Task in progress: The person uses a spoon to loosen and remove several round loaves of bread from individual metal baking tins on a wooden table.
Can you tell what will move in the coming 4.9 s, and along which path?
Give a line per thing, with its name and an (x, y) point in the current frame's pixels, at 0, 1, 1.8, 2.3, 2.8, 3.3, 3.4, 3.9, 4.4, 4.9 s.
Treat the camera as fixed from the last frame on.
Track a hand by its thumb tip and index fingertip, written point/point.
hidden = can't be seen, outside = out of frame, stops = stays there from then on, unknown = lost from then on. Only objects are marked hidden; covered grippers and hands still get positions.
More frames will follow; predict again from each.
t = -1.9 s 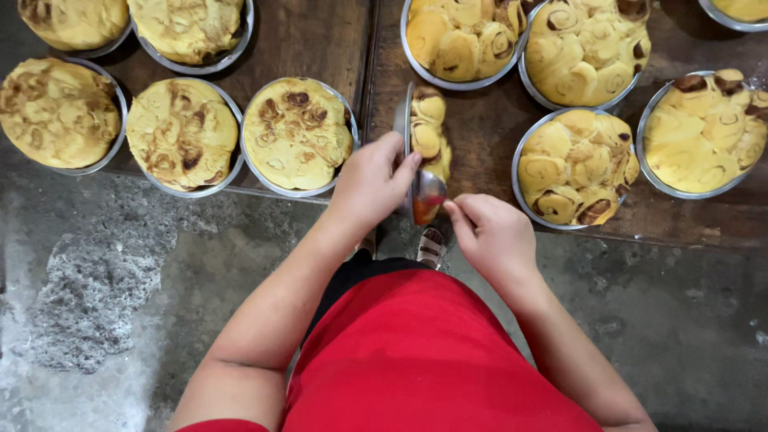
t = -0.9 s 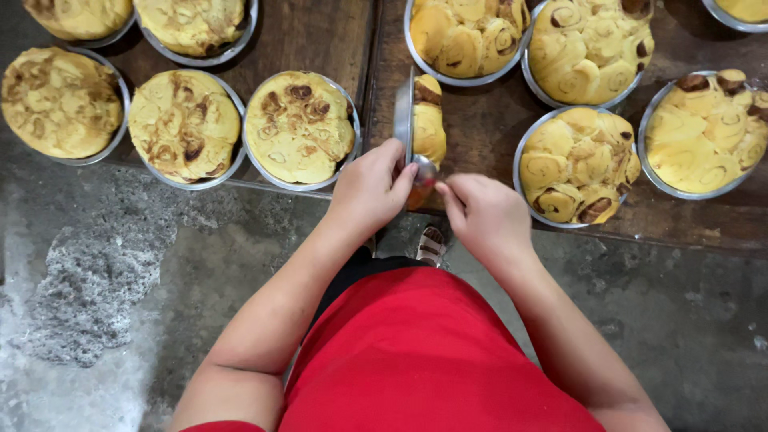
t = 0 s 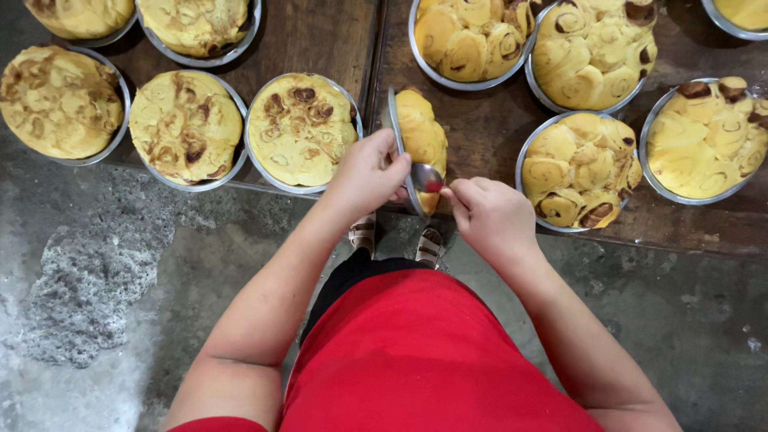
metal spoon: (430, 180) (430, 187) (430, 205) (435, 201) (435, 206) (435, 193) (437, 186) (432, 204) (437, 196) (453, 214)
round metal baking tin: (401, 150) (409, 159) (411, 164) (415, 151) (408, 154) (413, 136) (414, 128) (411, 149) (429, 142) (423, 150)
round swirled bread loaf: (424, 146) (431, 155) (434, 163) (437, 151) (431, 152) (438, 137) (439, 131) (433, 147) (454, 146) (445, 150)
left hand: (410, 156)/(398, 165) (417, 155)/(404, 162) (419, 160)/(398, 159) (424, 152)/(407, 153) (417, 156)/(403, 163) (423, 148)/(408, 144) (428, 164)/(409, 150) (408, 145)/(400, 141) (424, 174)/(410, 166) (418, 165)/(403, 161)
right hand: (444, 194)/(455, 197) (442, 198)/(453, 202) (442, 213)/(451, 216) (444, 210)/(452, 212) (447, 212)/(459, 219) (445, 201)/(459, 210) (446, 199)/(460, 209) (443, 211)/(455, 220) (447, 206)/(460, 214) (461, 217)/(469, 220)

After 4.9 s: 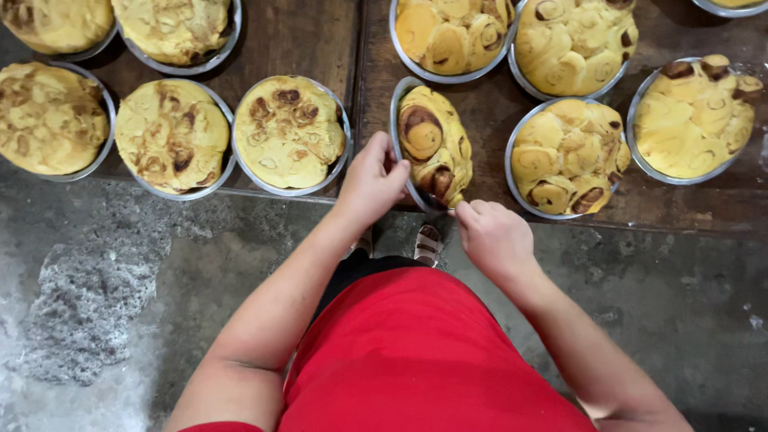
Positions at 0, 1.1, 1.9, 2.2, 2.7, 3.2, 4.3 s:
metal spoon: (446, 210) (435, 192) (433, 202) (435, 169) (439, 104) (443, 22) (509, 165)
round metal baking tin: (414, 146) (407, 143) (408, 174) (416, 172) (424, 157) (381, 96) (272, 2)
round swirled bread loaf: (436, 145) (428, 136) (428, 166) (456, 148) (459, 138) (388, 90) outside
left hand: (409, 162)/(394, 159) (393, 151)/(390, 139) (395, 156)/(391, 150) (389, 155)/(387, 147) (374, 175)/(372, 166) (329, 142)/(323, 133) outside
right hand: (455, 212)/(464, 215) (454, 203)/(464, 207) (431, 232)/(446, 149) (475, 181)/(483, 125) (538, 136)/(494, 128) (438, 43)/(444, 35) (495, 178)/(489, 176)

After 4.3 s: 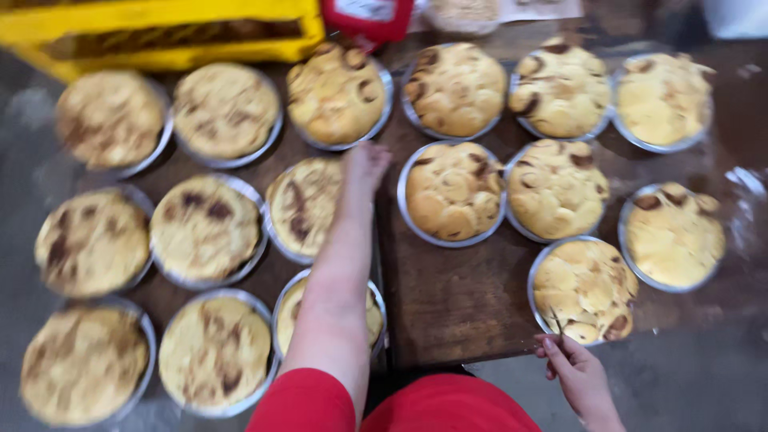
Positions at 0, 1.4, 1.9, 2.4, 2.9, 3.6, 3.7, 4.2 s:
metal spoon: (557, 326) (512, 365) (508, 387) (515, 357) (509, 382) (514, 377) (510, 387) (506, 358)
round metal baking tin: (343, 101) (564, 431) (536, 426) (543, 403) (525, 409) (527, 401) (525, 416) (529, 408)
round swirled bread loaf: (336, 95) (581, 410) (554, 409) (564, 399) (543, 400) (546, 397) (542, 410) (547, 403)
left hand: (370, 135)/(374, 134) (500, 370)/(485, 369) (495, 362)/(483, 364) (512, 378)/(496, 374) (496, 359)/(481, 358) (508, 373)/(493, 375) (499, 366)/(486, 370) (505, 369)/(483, 368)
right hand: (550, 342)/(539, 336) (537, 378)/(530, 372) (527, 398)/(525, 391) (534, 377)/(532, 370) (526, 393)/(530, 389) (531, 390)/(534, 384) (527, 397)/(529, 392) (518, 373)/(526, 370)

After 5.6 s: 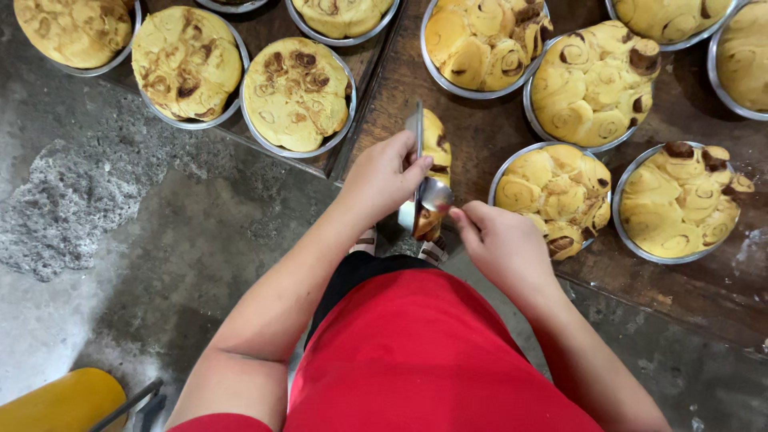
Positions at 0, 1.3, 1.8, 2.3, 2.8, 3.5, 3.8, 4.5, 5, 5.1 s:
metal spoon: (438, 198) (424, 203) (422, 186) (425, 182) (420, 185) (427, 194) (429, 184) (521, 103) (490, 84) (483, 79)
round metal baking tin: (414, 170) (400, 158) (396, 136) (403, 143) (404, 155) (411, 150) (405, 148) (379, 171) (424, 156) (418, 145)
round swirled bread loaf: (436, 168) (424, 155) (423, 138) (427, 138) (428, 149) (434, 146) (456, 138) (469, 146) (426, 156) (420, 144)
left hand: (431, 159)/(412, 158) (413, 148)/(398, 142) (412, 160)/(397, 152) (415, 135)/(398, 134) (417, 142)/(400, 141) (422, 155)/(408, 155) (415, 145)/(402, 149) (346, 189)/(347, 183) (381, 196)/(384, 188) (376, 189)/(380, 177)
right hand: (453, 215)/(464, 224) (437, 212)/(452, 221) (434, 200)/(446, 205) (432, 191)/(454, 203) (430, 197)/(447, 206) (437, 204)/(451, 212) (446, 198)/(460, 204) (483, 138)/(528, 111) (469, 128)/(483, 91) (472, 117)/(478, 92)

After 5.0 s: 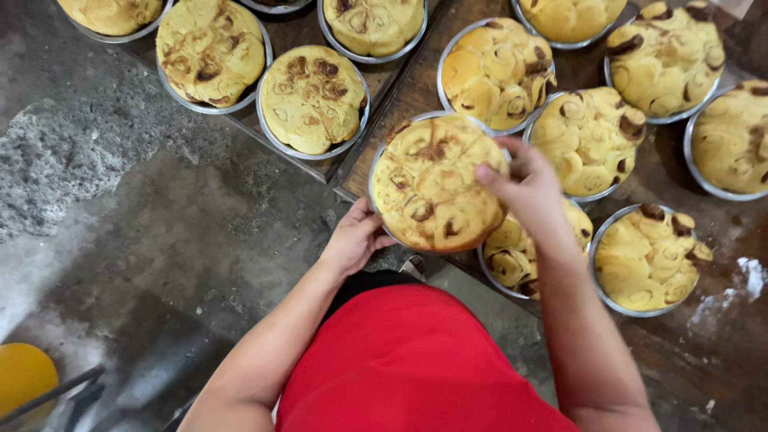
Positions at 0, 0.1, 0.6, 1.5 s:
metal spoon: (506, 128) (500, 123) (596, 101) (578, 271)
round metal baking tin: (434, 182) (434, 171) (421, 34) outside
round swirled bread loaf: (439, 182) (436, 171) (422, 16) outside
left hand: (383, 213)/(387, 206) (380, 205)/(386, 194) (374, 84)/(379, 74) (431, 135)/(436, 143)
right hand: (482, 165)/(499, 134) (485, 155)/(493, 133) (569, 114)/(553, 116) (571, 300)/(559, 292)

